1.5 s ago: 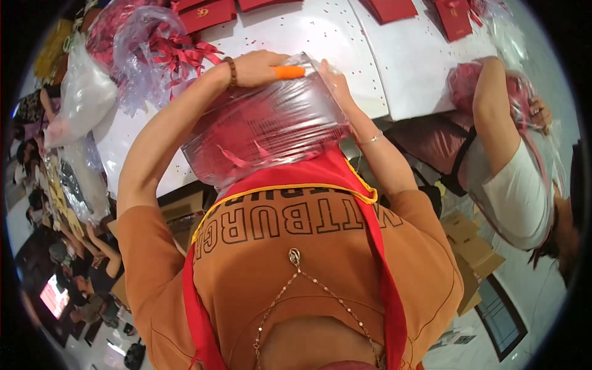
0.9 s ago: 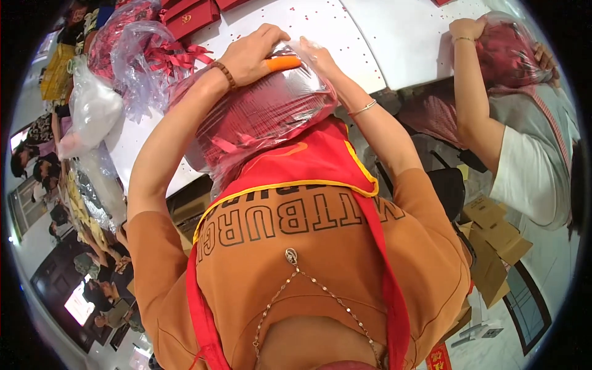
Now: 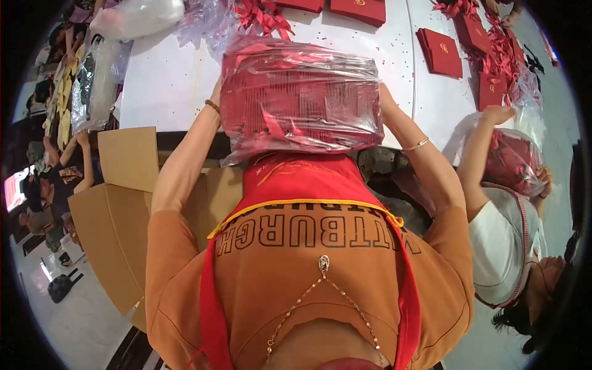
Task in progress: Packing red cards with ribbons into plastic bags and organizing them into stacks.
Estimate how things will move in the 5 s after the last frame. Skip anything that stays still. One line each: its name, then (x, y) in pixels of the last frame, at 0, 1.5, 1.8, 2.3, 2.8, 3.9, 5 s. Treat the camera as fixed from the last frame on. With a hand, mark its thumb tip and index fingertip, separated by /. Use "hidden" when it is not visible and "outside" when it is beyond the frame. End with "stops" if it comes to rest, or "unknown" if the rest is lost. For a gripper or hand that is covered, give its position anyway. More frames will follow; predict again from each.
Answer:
clear plastic bag of red cards with ribbons: (301, 100) (351, 75) (335, 66) (334, 64) (326, 62) (316, 57) (312, 57)
left hand: (206, 57)/(249, 54) (359, 59)/(360, 32) (317, 39)/(324, 19) (384, 71)/(399, 49) (409, 101)/(423, 83) (248, 49)/(251, 41) (225, 31)/(261, 32)
right hand: (360, 74)/(350, 81) (401, 75)/(390, 74) (401, 74)/(391, 72) (411, 73)/(397, 66) (403, 75)/(392, 68) (405, 54)/(393, 49) (390, 56)/(382, 58)

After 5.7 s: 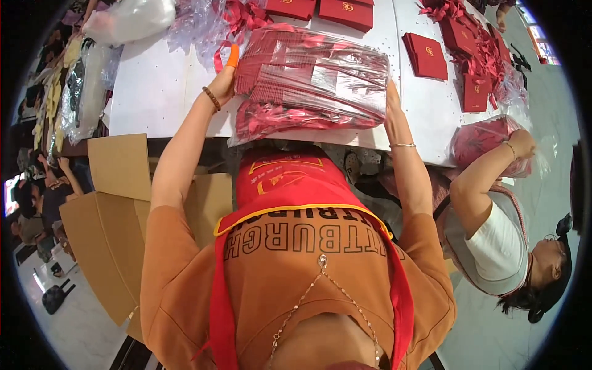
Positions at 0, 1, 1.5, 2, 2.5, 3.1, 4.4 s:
clear plastic bag of red cards with ribbons: (310, 83) (315, 78) (319, 77) (326, 80) (354, 86) (364, 91) (361, 82)
left hand: (236, 48)/(262, 60) (322, 115)/(328, 68) (340, 117)/(349, 73) (294, 105)/(293, 82) (349, 61)/outside (382, 60)/outside (368, 39)/(377, 32)
right hand: (374, 70)/(366, 68) (373, 71)/(363, 70) (375, 74)/(363, 74) (339, 19)/(340, 17) outside/(343, 24) (383, 10)/(360, 16) (411, 21)/(378, 11)

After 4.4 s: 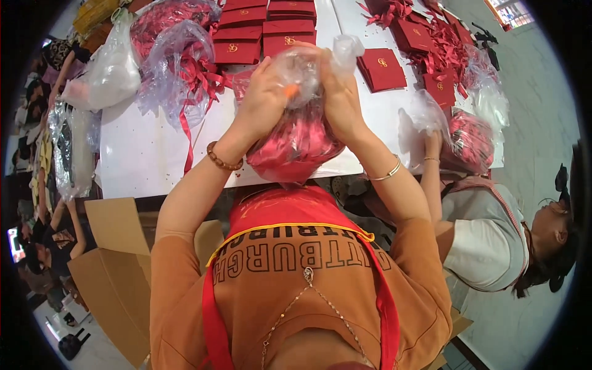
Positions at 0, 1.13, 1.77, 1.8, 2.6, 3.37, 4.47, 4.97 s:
clear plastic bag of red cards with ribbons: (294, 129) (287, 123) (291, 116) (291, 117) (288, 127) (287, 120) (278, 134) (280, 135)
left hand: (295, 84)/(305, 71) (268, 59)/(298, 54) (217, 52)/(252, 54) (216, 53)/(250, 61) (335, 103)/(329, 91) (313, 94)/(311, 98) (315, 89)/(315, 79) (251, 68)/(248, 45)
right hand: (323, 55)/(295, 54) (289, 99)/(283, 101) (351, 35)/(317, 36) (353, 35)/(320, 36) (264, 100)/(285, 85) (325, 113)/(315, 110) (298, 115)/(291, 78) (312, 80)/(298, 73)

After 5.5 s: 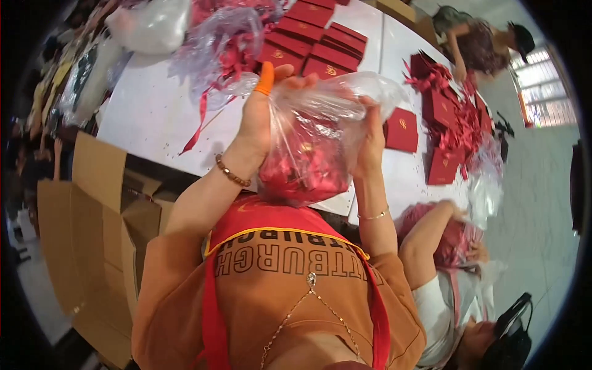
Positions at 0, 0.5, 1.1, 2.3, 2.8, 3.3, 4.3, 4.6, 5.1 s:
clear plastic bag of red cards with ribbons: (310, 148) (312, 153) (309, 158) (297, 149) (301, 156) (298, 161) (297, 151) (293, 151) (302, 146)
left hand: (261, 63)/(291, 65) (322, 81)/(334, 79) (336, 100)/(339, 98) (326, 82)/(331, 93) (305, 106)/(297, 104) (304, 128)/(313, 104) (335, 94)/(334, 86) (321, 89)/(320, 85) (291, 113)/(277, 114)
right hand: (380, 107)/(359, 94) (384, 108)/(364, 100) (344, 103)/(334, 81) (317, 108)/(305, 118) (325, 105)/(320, 106) (319, 118)/(319, 100) (325, 120)/(326, 111) (316, 125)/(313, 122) (327, 170)/(329, 174)

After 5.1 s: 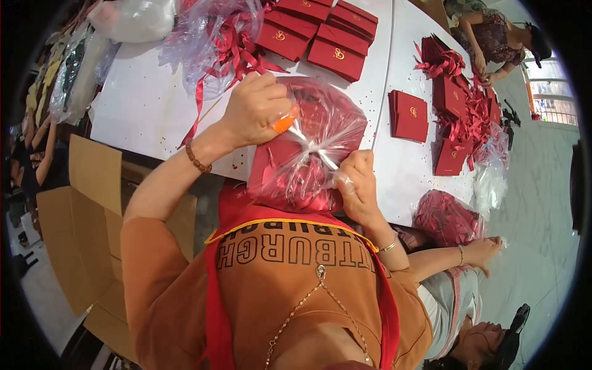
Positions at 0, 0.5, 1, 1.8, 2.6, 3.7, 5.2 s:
clear plastic bag of red cards with ribbons: (307, 148) (319, 151) (318, 148) (314, 121) (304, 143) (305, 141) (308, 136)
left hand: (295, 110)/(279, 112) (343, 91)/(338, 125) (323, 149)/(294, 147) (317, 101)/(300, 110) (330, 120)/(328, 115) (303, 116)/(310, 107) (306, 106)/(305, 100)
right hand: (335, 174)/(336, 177) (364, 161)/(351, 162) (329, 196)/(346, 191) (358, 147)/(358, 142) (310, 129)/(309, 115) (319, 134)/(330, 133) (333, 142)/(338, 139)

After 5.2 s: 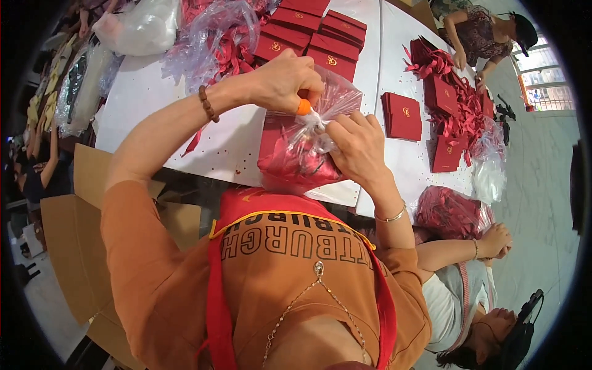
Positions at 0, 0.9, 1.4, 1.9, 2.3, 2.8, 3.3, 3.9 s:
left hand: (303, 107)/(302, 101) (303, 92)/(283, 90) (312, 81)/(304, 71) (307, 97)/(299, 77) (311, 91)/(307, 72) (299, 75)/(299, 71) (288, 86)/(289, 93) (294, 71)/(298, 83)
right hand: (331, 139)/(335, 136) (363, 132)/(351, 132) (356, 104)/(369, 99) (344, 117)/(365, 102) (351, 113)/(367, 99) (346, 125)/(369, 107) (366, 120)/(363, 115) (371, 112)/(362, 107)

